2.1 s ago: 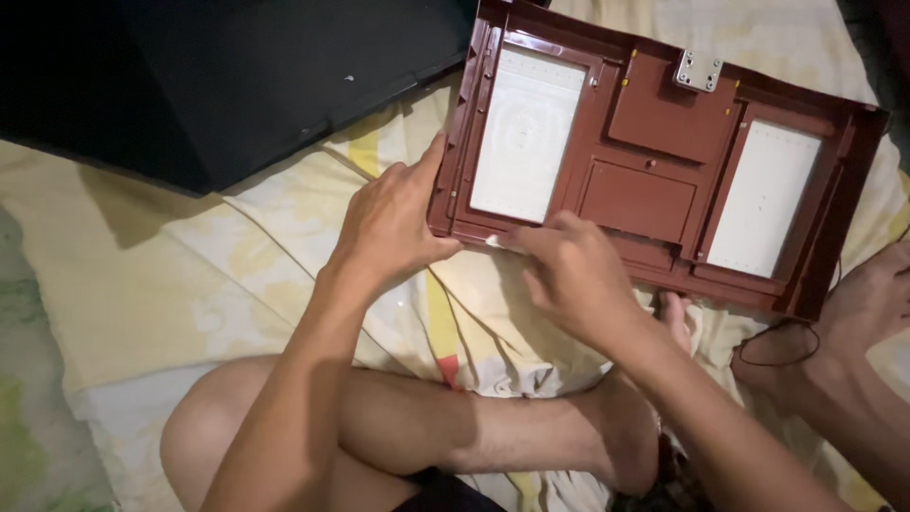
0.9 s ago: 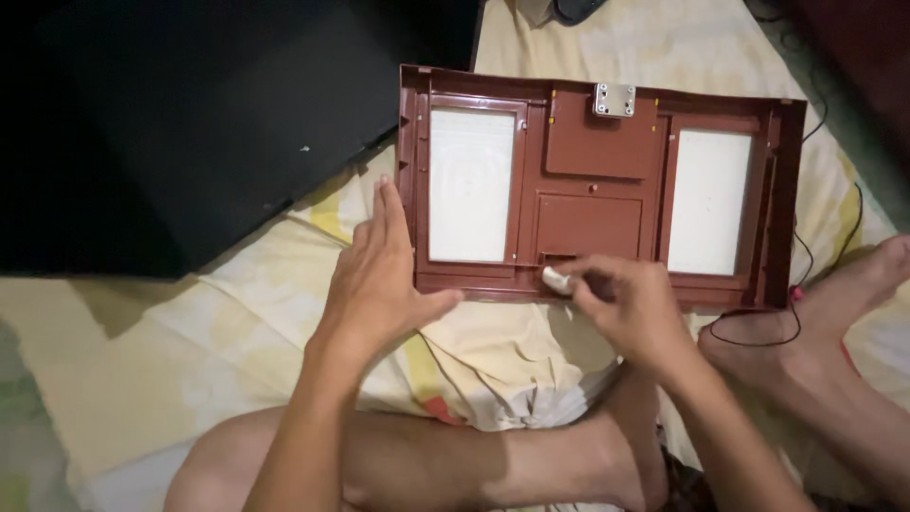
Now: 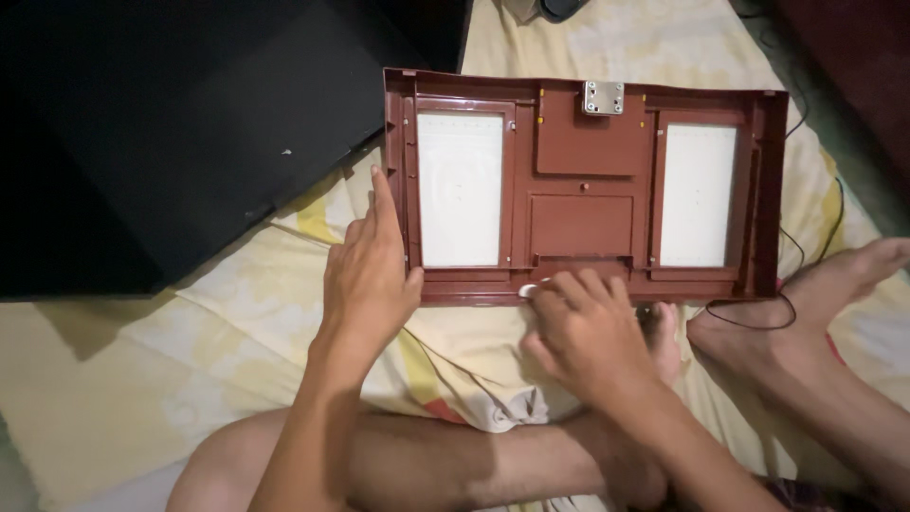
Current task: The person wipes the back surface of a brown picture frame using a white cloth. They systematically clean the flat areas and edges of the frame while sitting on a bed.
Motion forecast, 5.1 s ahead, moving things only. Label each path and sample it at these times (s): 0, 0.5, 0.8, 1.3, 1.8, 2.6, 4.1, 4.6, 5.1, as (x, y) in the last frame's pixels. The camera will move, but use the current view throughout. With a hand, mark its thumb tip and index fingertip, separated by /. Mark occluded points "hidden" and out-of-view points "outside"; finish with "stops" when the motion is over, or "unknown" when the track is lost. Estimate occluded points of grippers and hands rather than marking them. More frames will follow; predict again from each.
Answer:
brown plastic frame with two white panels: (584, 189) (577, 189) (582, 197) (586, 166) (628, 166) (629, 150) (630, 152) (651, 154) (632, 142)
small white cloth: (529, 290) (514, 292) (552, 299) (564, 271) (585, 256) (545, 248) (566, 247) (548, 253) (563, 243)
left hand: (418, 272)/(368, 170) (449, 275)/(415, 178) (463, 279)/(436, 202) (469, 261)/(439, 257) (469, 211)/(463, 201) (518, 260)/(516, 252) (512, 263)/(519, 247) (508, 269)/(524, 243) (519, 255)/(522, 234)
right hand: (534, 331)/(539, 299) (528, 330)/(523, 296) (575, 322)/(565, 299) (591, 303)/(572, 277) (610, 283)/(591, 260) (550, 277)/(551, 257) (550, 276)/(574, 252) (532, 300)/(551, 253) (535, 287)/(564, 245)

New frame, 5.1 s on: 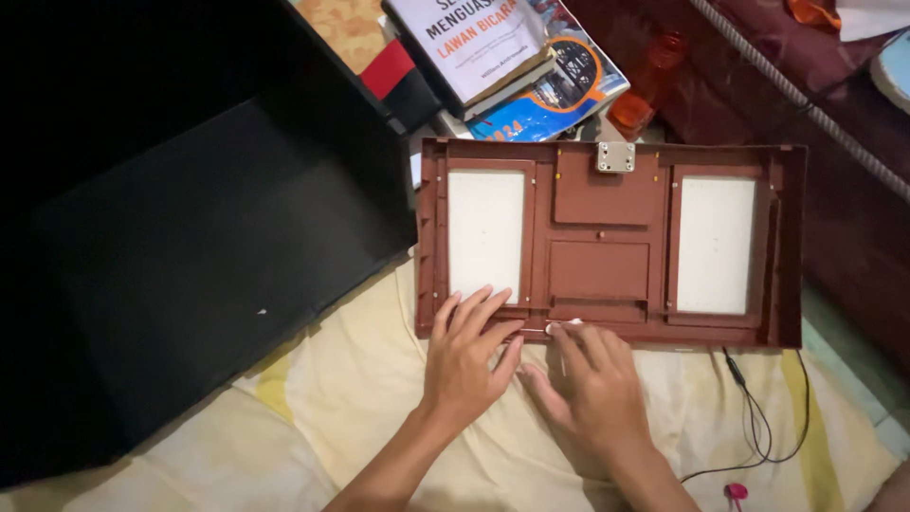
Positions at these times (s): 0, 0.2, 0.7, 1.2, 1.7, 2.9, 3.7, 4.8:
small white cloth: (556, 327) (584, 325) (533, 323) (567, 321) (616, 322) (552, 327) (595, 314) (611, 309)
right hand: (534, 370)/(557, 329) (573, 342)/(585, 328) (526, 364)/(534, 330) (536, 352)/(560, 327) (595, 334)/(615, 327) (538, 360)/(556, 332) (608, 330)/(611, 313) (614, 312)/(623, 315)

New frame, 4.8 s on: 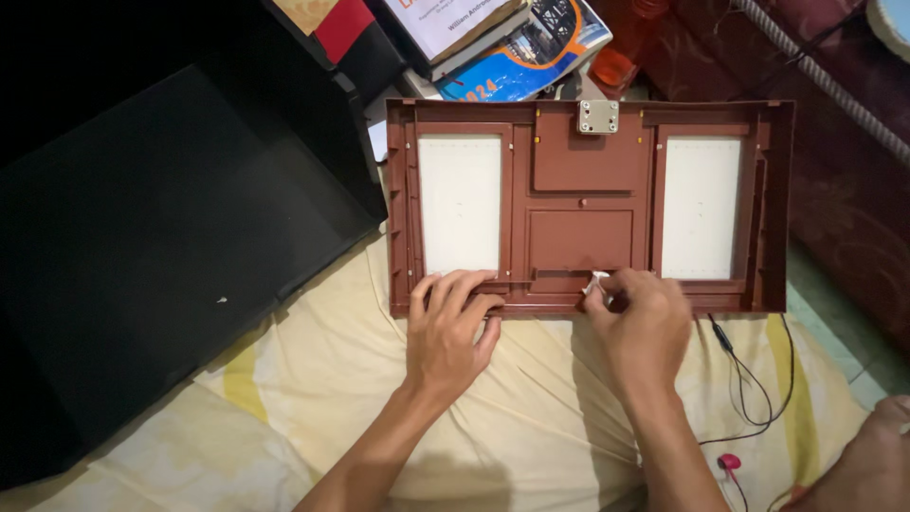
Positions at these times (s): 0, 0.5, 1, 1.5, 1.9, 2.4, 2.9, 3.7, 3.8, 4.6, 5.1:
small white cloth: (596, 283) (551, 279) (552, 214) (520, 215) (524, 207) (525, 205) (535, 210) (526, 233) (526, 233) (524, 232) (531, 230)
right hand: (599, 286)/(608, 289) (559, 282)/(559, 277) (554, 225)/(560, 219) (527, 229)/(523, 221) (528, 222)/(532, 212) (524, 220)/(532, 209) (535, 221)/(542, 219) (527, 242)/(540, 240) (527, 240)/(540, 240) (525, 241)/(538, 242) (532, 238)/(545, 239)

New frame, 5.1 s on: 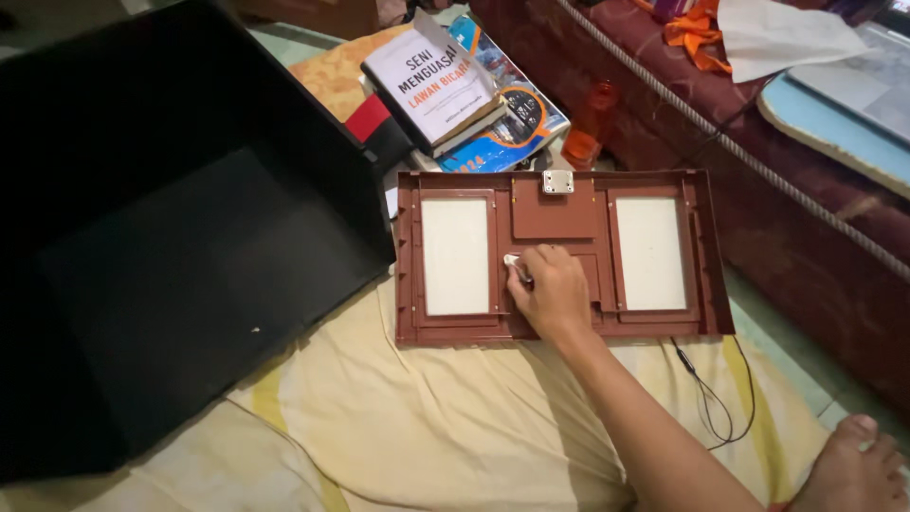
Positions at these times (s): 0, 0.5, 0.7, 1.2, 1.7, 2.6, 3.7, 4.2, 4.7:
brown plastic frame with two white panels: (559, 256) (559, 256) (556, 253) (553, 243) stops
small white cloth: (512, 260) (508, 253) (500, 244) (497, 273) (496, 295) (534, 230) (548, 235) (586, 233) (586, 239)
left hand: outside/(404, 471) (462, 339)/(453, 310) (504, 319)/(497, 272) (496, 303)/(478, 261) (488, 303)/(479, 263) (493, 300)/(477, 262) (493, 298)/(499, 260) stops
right hand: (513, 266)/(524, 267) (517, 265)/(511, 252) (509, 254)/(501, 242) (512, 279)/(505, 267) (509, 296)/(501, 287) (533, 235)/(540, 237) (550, 240)/(553, 234) (589, 240)/(592, 233) (586, 251)/(586, 235)

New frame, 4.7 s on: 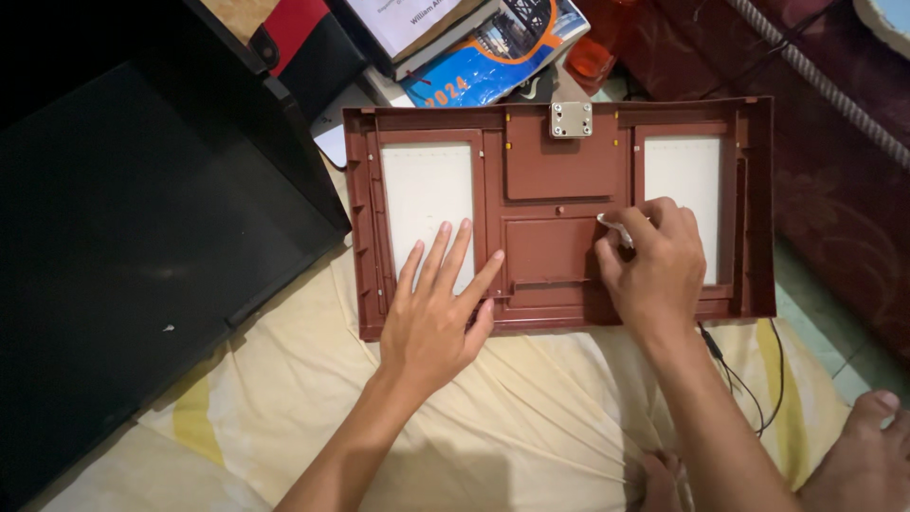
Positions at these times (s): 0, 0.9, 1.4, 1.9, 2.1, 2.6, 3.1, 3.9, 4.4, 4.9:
small white cloth: (609, 223) (520, 225) (526, 223) (501, 227) (501, 228) hidden hidden (562, 225) (605, 239) (618, 251)
left hand: (488, 304)/(497, 251) (489, 305)/(495, 253) (485, 305)/(493, 254) (486, 306)/(492, 255) (485, 309)/(492, 257) (484, 309)/(488, 255) (485, 310)/(475, 247) (480, 304)/(487, 249) stops
right hand: (607, 239)/(609, 219) (531, 233)/(528, 228) (536, 231)/(536, 227) (513, 236)/(506, 227) (516, 238)/(507, 227) (528, 252)/(507, 232) (532, 295)/(509, 279) (568, 230)/(571, 223) (603, 242)/(614, 246) (619, 253)/(623, 247)

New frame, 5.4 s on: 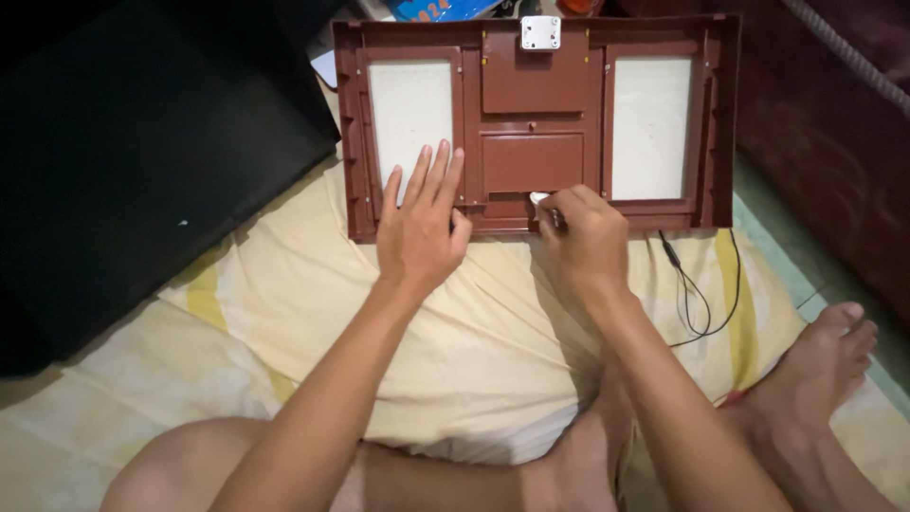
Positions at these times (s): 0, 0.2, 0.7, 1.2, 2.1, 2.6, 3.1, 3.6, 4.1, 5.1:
small white cloth: (539, 201) (502, 201) (570, 205) (592, 216) (618, 196) (593, 216) (672, 213) (641, 216) (688, 212) (666, 216)
left hand: (453, 215)/(453, 152) (453, 217)/(457, 154) (462, 220)/(459, 155) (528, 207)/(521, 180) (532, 209)/(532, 158) stops
right hand: (546, 212)/(548, 208) (509, 210)/(513, 211) (564, 210)/(576, 213) (597, 218)/(608, 209) (613, 203)/(620, 194) (587, 225)/(608, 226) (638, 221)/(663, 226) (638, 221)/(648, 220) (663, 214)/(691, 216) (645, 216)/(668, 227)

